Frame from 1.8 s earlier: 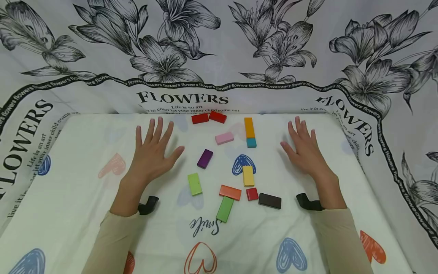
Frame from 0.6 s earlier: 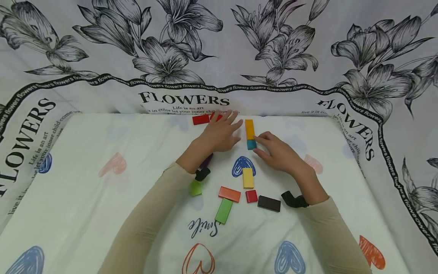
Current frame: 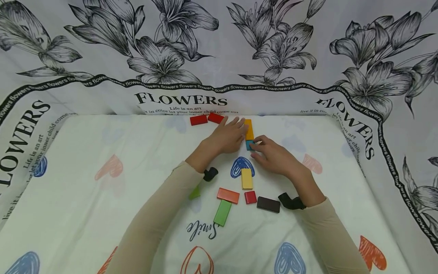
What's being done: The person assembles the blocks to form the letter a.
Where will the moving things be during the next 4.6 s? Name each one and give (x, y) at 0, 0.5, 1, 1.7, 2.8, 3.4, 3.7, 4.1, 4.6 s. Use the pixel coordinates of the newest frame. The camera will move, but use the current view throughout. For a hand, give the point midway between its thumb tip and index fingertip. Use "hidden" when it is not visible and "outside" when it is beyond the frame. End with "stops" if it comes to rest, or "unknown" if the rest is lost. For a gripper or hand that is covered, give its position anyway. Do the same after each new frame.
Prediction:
left hand: (242, 134) (242, 142) (242, 142) (242, 142) (242, 142) (240, 133) (229, 128) (215, 121) (213, 123)
right hand: (246, 152) (244, 154) (244, 154) (245, 154) (245, 152) (243, 143) stops

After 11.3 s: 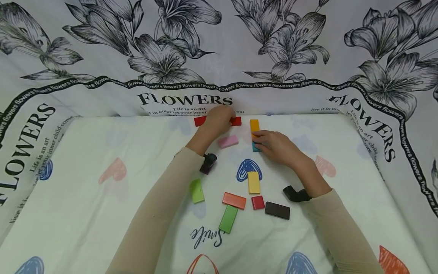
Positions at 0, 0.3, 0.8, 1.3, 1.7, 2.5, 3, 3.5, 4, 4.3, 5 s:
red rectangular block: (235, 121) (235, 121) (236, 121) (236, 121) (240, 120) stops
left hand: (228, 122) (228, 123) (228, 122) (229, 122) (234, 121) (236, 121) (238, 123) (238, 124) (215, 122) (197, 118) (200, 124)

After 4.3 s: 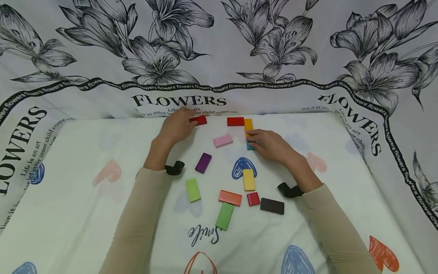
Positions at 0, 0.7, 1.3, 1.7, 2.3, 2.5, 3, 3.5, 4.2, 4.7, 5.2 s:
red rectangular block: (198, 120) (200, 121) (206, 124) (213, 127) (216, 125) stops
left hand: (192, 119) (194, 125) (199, 126) (205, 129) (209, 126) (210, 126) (211, 126) (211, 125) (209, 138) (221, 142) (223, 144)

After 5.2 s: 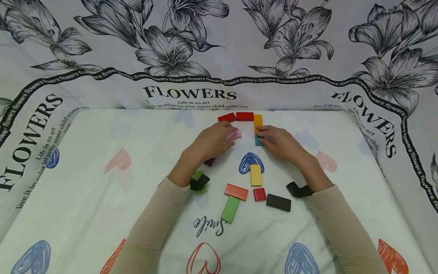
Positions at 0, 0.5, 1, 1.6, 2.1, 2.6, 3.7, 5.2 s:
yellow rectangular block: (256, 175) (256, 175) (256, 176) (256, 164) (262, 158) (262, 157) (264, 154) (261, 154)
left hand: (232, 139) (248, 165) (251, 179) (252, 167) (255, 162) (256, 163) (256, 160) (241, 144)

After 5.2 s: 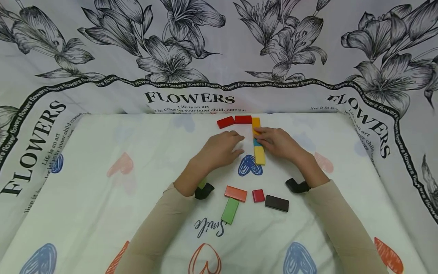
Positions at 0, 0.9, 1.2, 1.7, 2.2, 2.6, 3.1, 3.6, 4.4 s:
pink rectangular block: hidden (233, 138) (232, 138) (232, 138) (240, 142) (244, 143) stops
left hand: (239, 147) (224, 141) (224, 141) (221, 141) (229, 142) (234, 144) (236, 145) (237, 144) (217, 144)

